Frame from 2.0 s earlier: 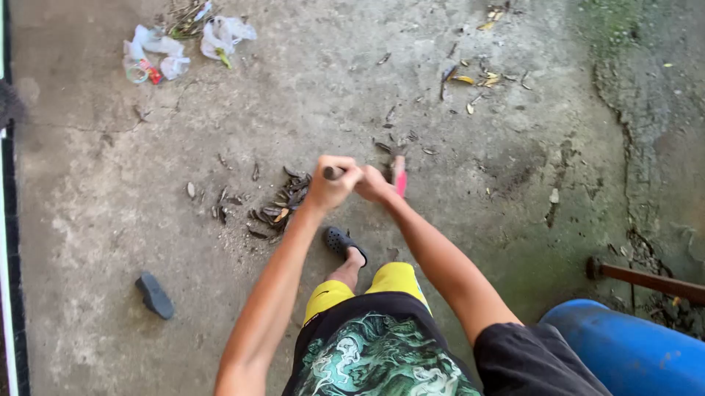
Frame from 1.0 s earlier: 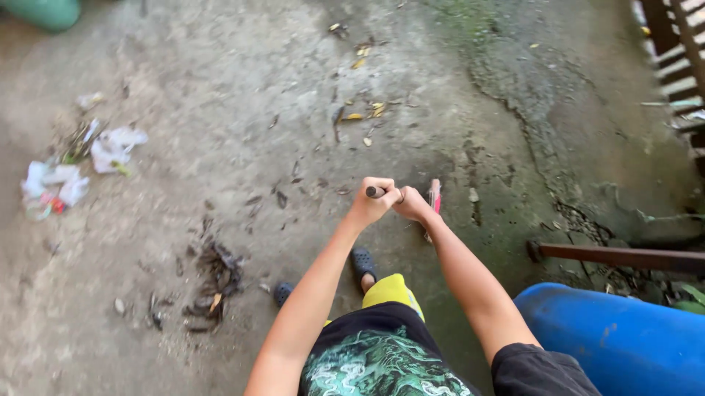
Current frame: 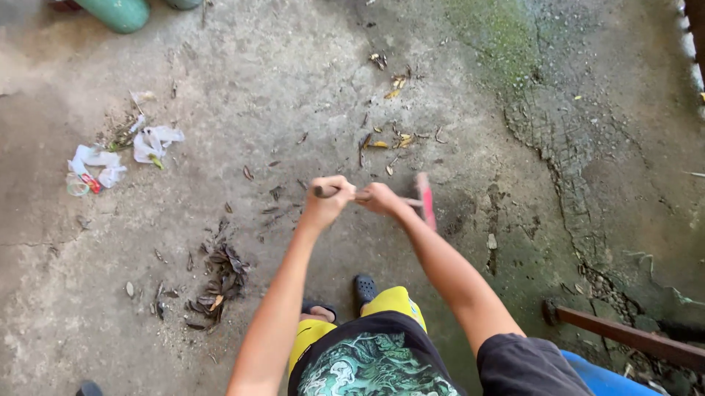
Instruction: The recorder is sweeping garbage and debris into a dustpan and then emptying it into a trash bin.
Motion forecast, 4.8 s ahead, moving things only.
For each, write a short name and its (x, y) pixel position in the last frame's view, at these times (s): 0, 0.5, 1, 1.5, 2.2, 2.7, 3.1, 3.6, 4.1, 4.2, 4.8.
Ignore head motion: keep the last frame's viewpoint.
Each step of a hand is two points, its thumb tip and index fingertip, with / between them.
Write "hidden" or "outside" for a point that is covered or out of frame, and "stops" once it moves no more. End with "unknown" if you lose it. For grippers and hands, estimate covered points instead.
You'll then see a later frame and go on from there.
pink broom with wooden handle: (397, 200) (334, 189) (370, 142) (430, 91) outside (421, 3) outside outside outside outside outside
left hand: (352, 189)/(349, 196) (329, 183)/(329, 188) (333, 123)/(333, 132) (402, 77)/(397, 84) outside outside outside outside outside outside outside
right hand: (355, 203)/(359, 200) (311, 207)/(308, 203) (333, 152)/(338, 151) (406, 119)/(408, 119) (331, 18)/(329, 20) (402, 47)/(404, 45) outside outside outside outside outside

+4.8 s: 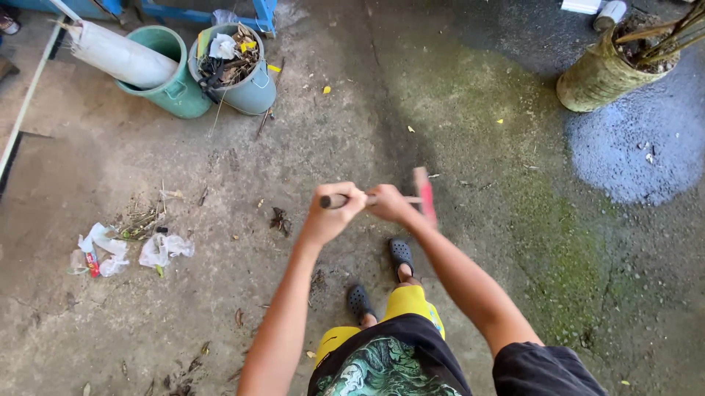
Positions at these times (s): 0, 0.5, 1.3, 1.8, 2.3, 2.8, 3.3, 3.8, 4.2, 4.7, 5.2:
pink broom with wooden handle: (401, 199) (470, 156) (480, 124) (384, 112) (453, 115) (592, 156) (590, 182) (642, 96) (650, 62) outside (533, 17)
left hand: (364, 198)/(362, 206) (445, 155)/(443, 161) (457, 102)/(451, 111) (427, 96)/(419, 107) (429, 93)/(431, 102) (577, 147)/(563, 154) (606, 148)/(594, 155) (673, 60)/(664, 69) (676, 25)/(672, 33) outside outside
right hand: (364, 206)/(369, 203) (437, 178)/(437, 175) (439, 145)/(444, 146) (370, 132)/(364, 134) (416, 138)/(413, 135) (542, 174)/(546, 173) (527, 182)/(528, 181) (573, 110)/(572, 110) (582, 86)/(578, 86) (593, 38)/(588, 38) (478, 51)/(483, 53)

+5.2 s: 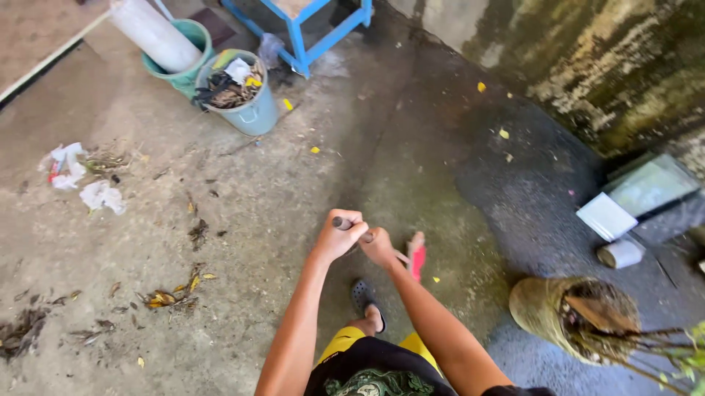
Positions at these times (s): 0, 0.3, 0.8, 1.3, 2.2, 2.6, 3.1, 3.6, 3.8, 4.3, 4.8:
pink broom with wooden handle: (394, 253) (303, 190) (418, 125) (527, 71) (491, 36) outside (471, 1) outside outside outside outside
left hand: (363, 225)/(355, 235) (341, 199)/(327, 202) (389, 116)/(380, 122) (512, 61)/(509, 65) (466, 6)/(461, 12) outside outside outside outside outside outside
right hand: (359, 237)/(364, 241) (305, 201)/(303, 206) (383, 144)/(388, 142) (487, 106)/(490, 103) (451, 66)/(453, 67) (384, 29)/(385, 31) (450, 47)/(454, 41) outside (426, 1)/(427, 2) (397, 2)/(397, 3) (428, 33)/(431, 31)

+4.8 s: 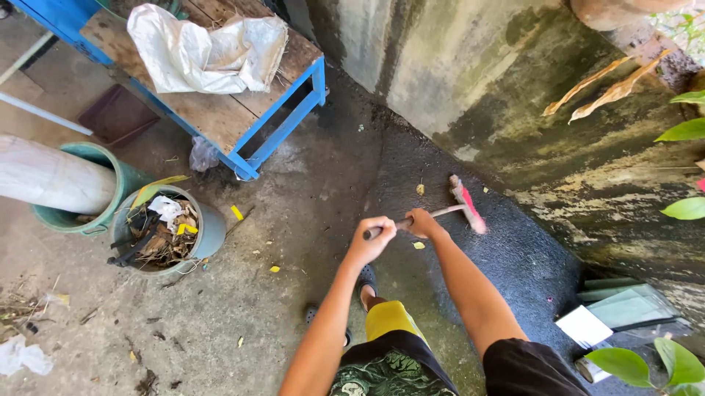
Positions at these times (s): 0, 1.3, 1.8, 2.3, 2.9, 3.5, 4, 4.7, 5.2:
pink broom with wooden handle: (430, 216) (318, 268) (347, 289) (291, 255) (164, 317) (134, 362) (125, 339) (103, 373) outside
left hand: (392, 228)/(389, 234) (306, 286)/(294, 292) (308, 305)/(297, 313) (241, 302)/(238, 310) (122, 362)/(112, 379) outside outside outside outside
right hand: (399, 224)/(402, 220) (304, 267)/(302, 264) (324, 280)/(326, 276) (282, 266)/(285, 261) (180, 328)/(182, 322) (154, 371)/(164, 361) (165, 346)/(173, 339) (134, 379)/(147, 373) outside

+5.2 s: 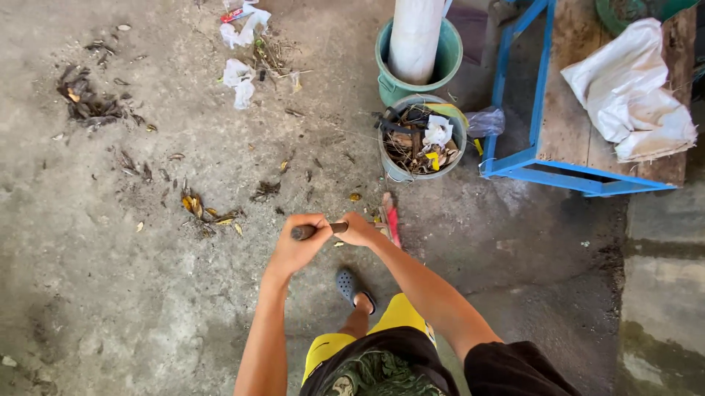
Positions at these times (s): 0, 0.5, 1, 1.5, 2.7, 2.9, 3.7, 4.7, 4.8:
pink broom with wooden handle: (366, 225) (386, 219) (362, 211) (358, 176) (325, 76) (321, 72) (325, 81) (337, 75) (338, 73)
left hand: (332, 228)/(324, 234) (353, 226)/(350, 230) (337, 226)/(323, 230) (368, 182)/(349, 188) (320, 57)/(306, 59) (315, 56)/(301, 59) (326, 49)/(313, 51) (344, 42)/(330, 46) (346, 41)/(331, 45)
right hand: (329, 232)/(344, 235) (357, 224)/(361, 228) (338, 216)/(345, 219) (342, 190)/(342, 192) (326, 105)/(330, 102) (321, 103)/(319, 98) (326, 103)/(329, 98) (342, 96)/(347, 95) (344, 95)/(348, 94)

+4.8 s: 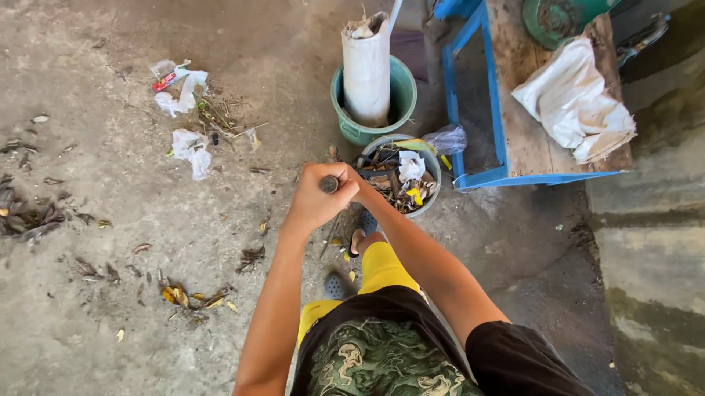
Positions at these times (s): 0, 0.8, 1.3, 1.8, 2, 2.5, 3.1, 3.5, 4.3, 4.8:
pink broom with wooden handle: (332, 181) (339, 208) (457, 245) (557, 192) (553, 165) (515, 196) (543, 236) (516, 189) (519, 224) (541, 204)
crumpled translucent purple plastic bag: (446, 140) (446, 140) (446, 140) (446, 140) (446, 140) (615, 171) (689, 262) stops
left hand: (352, 182)/(338, 189) (357, 210)/(342, 217) (459, 242)/(452, 249) (616, 273)/(608, 272) (594, 242)/(586, 241) (549, 247)/(538, 245) (596, 275)/(587, 274) (550, 263)/(540, 265) (565, 283)/(555, 281) (587, 273)/(578, 272)
right hand: (331, 181)/(334, 179) (328, 210)/(329, 206) (424, 246)/(428, 245) (500, 196)/(513, 202) (502, 176)/(515, 174) (470, 204)/(481, 203) (486, 234)/(493, 232) (472, 206)/(479, 201) (468, 234)/(477, 229) (485, 211)/(493, 207)

